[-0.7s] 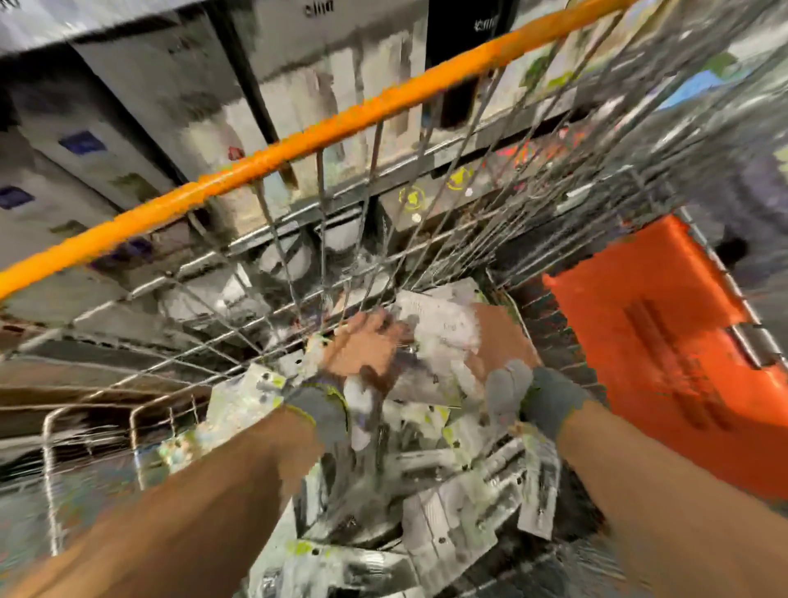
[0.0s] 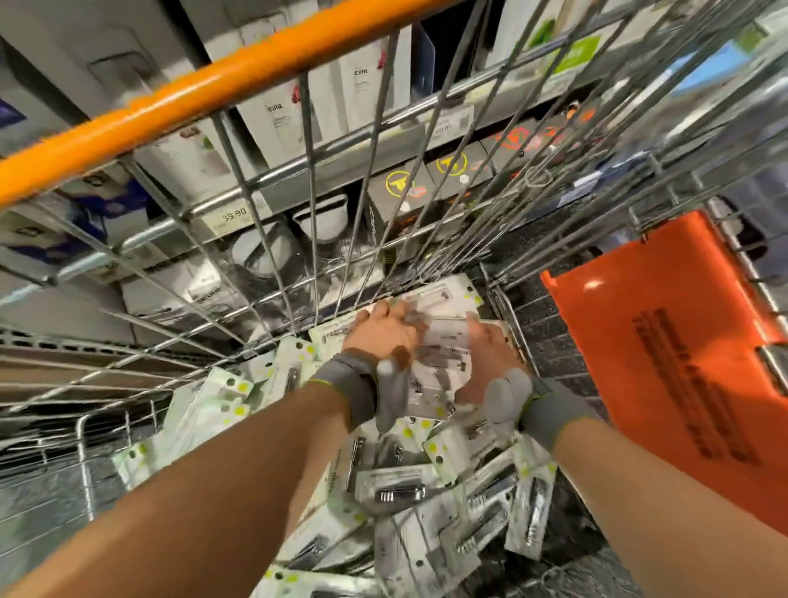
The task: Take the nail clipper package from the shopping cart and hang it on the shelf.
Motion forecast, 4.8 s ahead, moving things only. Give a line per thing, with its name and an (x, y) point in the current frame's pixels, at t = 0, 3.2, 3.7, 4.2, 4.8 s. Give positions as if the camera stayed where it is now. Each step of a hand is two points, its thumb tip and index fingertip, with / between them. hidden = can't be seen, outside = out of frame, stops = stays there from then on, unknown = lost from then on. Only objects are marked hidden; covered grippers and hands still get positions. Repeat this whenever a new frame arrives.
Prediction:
small nail clipper package: hidden hidden hidden (295, 413) outside
left hand: (414, 334)/(420, 315) (349, 373)/(339, 412) (293, 380)/(266, 345) (301, 388)/(281, 371) outside/(70, 566)

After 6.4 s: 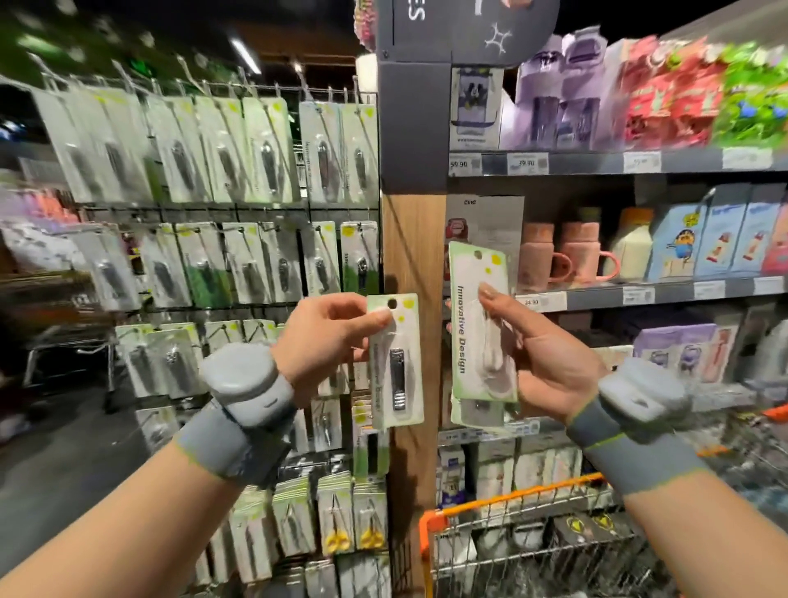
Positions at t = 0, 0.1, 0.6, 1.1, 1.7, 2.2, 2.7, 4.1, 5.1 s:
small nail clipper package: (396, 360) (368, 360) (198, 356) (178, 365) (187, 362) (216, 368) (229, 365) hidden (200, 349)
wide silver nail clipper package: (483, 323) (458, 317) (270, 310) (272, 316) (258, 307) (234, 297) (222, 294) (185, 308) (149, 457)
slim nail clipper package: hidden hidden hidden hidden hidden hidden hidden (255, 334) (186, 414)
curved nail clipper package: hidden hidden hidden hidden hidden hidden hidden (256, 281) (194, 356)
left hand: (390, 313)/(385, 327) (367, 316)/(362, 319) (219, 309)/(218, 301) (202, 326)/(196, 326) (204, 328)/(199, 329) (240, 336)/(237, 335) (245, 337)/(246, 336) (193, 271)/(180, 262) (159, 428)/(165, 423)
right hand: (490, 298)/(466, 290) (458, 292)/(434, 286) (299, 288)/(305, 280) (296, 301)/(313, 289) (279, 294)/(286, 290) (248, 283)/(269, 283) (240, 283)/(257, 285) (251, 298)/(220, 285) (199, 388)/(157, 380)

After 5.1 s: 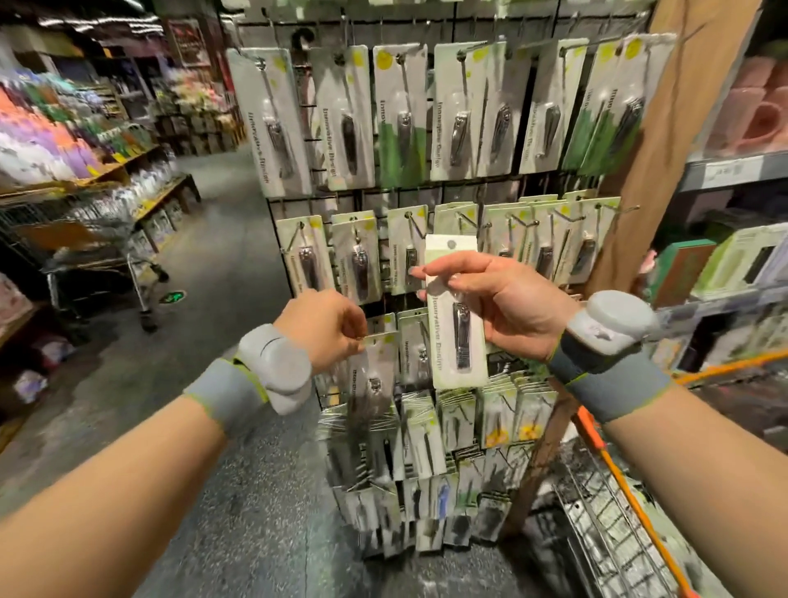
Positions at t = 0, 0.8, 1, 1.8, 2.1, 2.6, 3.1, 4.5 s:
wide silver nail clipper package: (373, 376) (380, 368) (381, 357) stops
slim nail clipper package: (457, 323) (426, 344) (429, 344) (450, 325) (464, 302) (402, 268) (392, 255) (421, 242)
curved nail clipper package: (452, 247) (420, 277) (424, 280) (461, 245) (476, 213) (551, 230) (537, 227) (486, 194)
left hand: (365, 342)/(367, 337) (359, 336)/(372, 340) (360, 326)/(369, 324) (449, 304)/(427, 297) (448, 271)/(437, 269) (388, 217)/(390, 207) (389, 209)/(388, 203) (395, 203)/(406, 203)
right hand: (440, 290)/(427, 280) (415, 319)/(397, 307) (417, 322)/(398, 311) (436, 293)/(425, 270) (444, 263)/(429, 237) (532, 199)/(519, 169) (500, 203)/(480, 194) (456, 172)/(430, 174)

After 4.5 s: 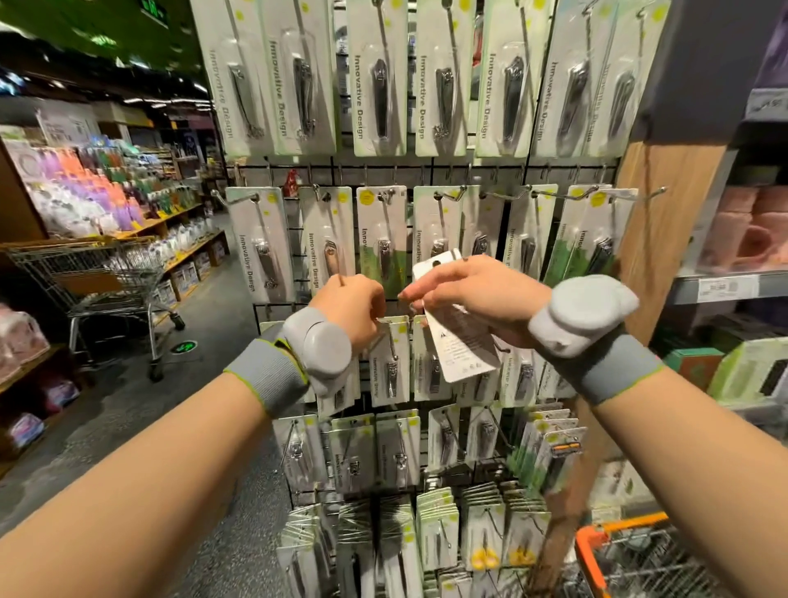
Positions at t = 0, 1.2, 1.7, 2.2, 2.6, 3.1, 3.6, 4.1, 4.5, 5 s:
curved nail clipper package: (454, 321) (454, 283) (439, 291) (379, 248) (274, 135) (273, 78) (292, 112) (291, 108) (291, 108) hidden
left hand: (372, 316)/(384, 315) (424, 218)/(409, 224) (442, 226)/(438, 215) (339, 142)/(335, 142) outside outside outside outside (411, 124)/(443, 85) outside
right hand: (426, 298)/(401, 298) (470, 234)/(466, 227) (436, 245)/(428, 229) (355, 160)/(378, 144) outside outside outside outside (482, 32)/(470, 19) outside

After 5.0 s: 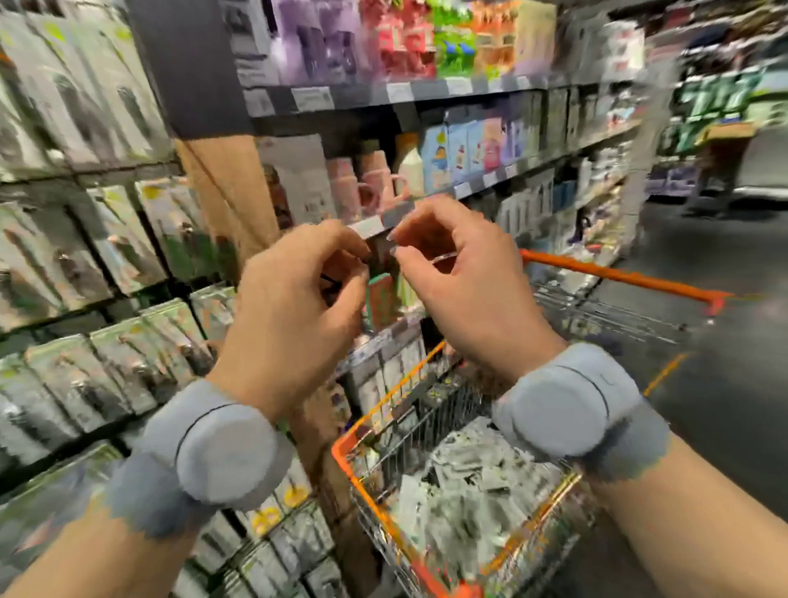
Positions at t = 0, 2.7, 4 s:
left hand: (359, 272)/(368, 257) (464, 428)/(459, 428) (503, 481)/(480, 469)
right hand: (395, 246)/(389, 242) (480, 414)/(485, 412) (489, 421)/(489, 425)

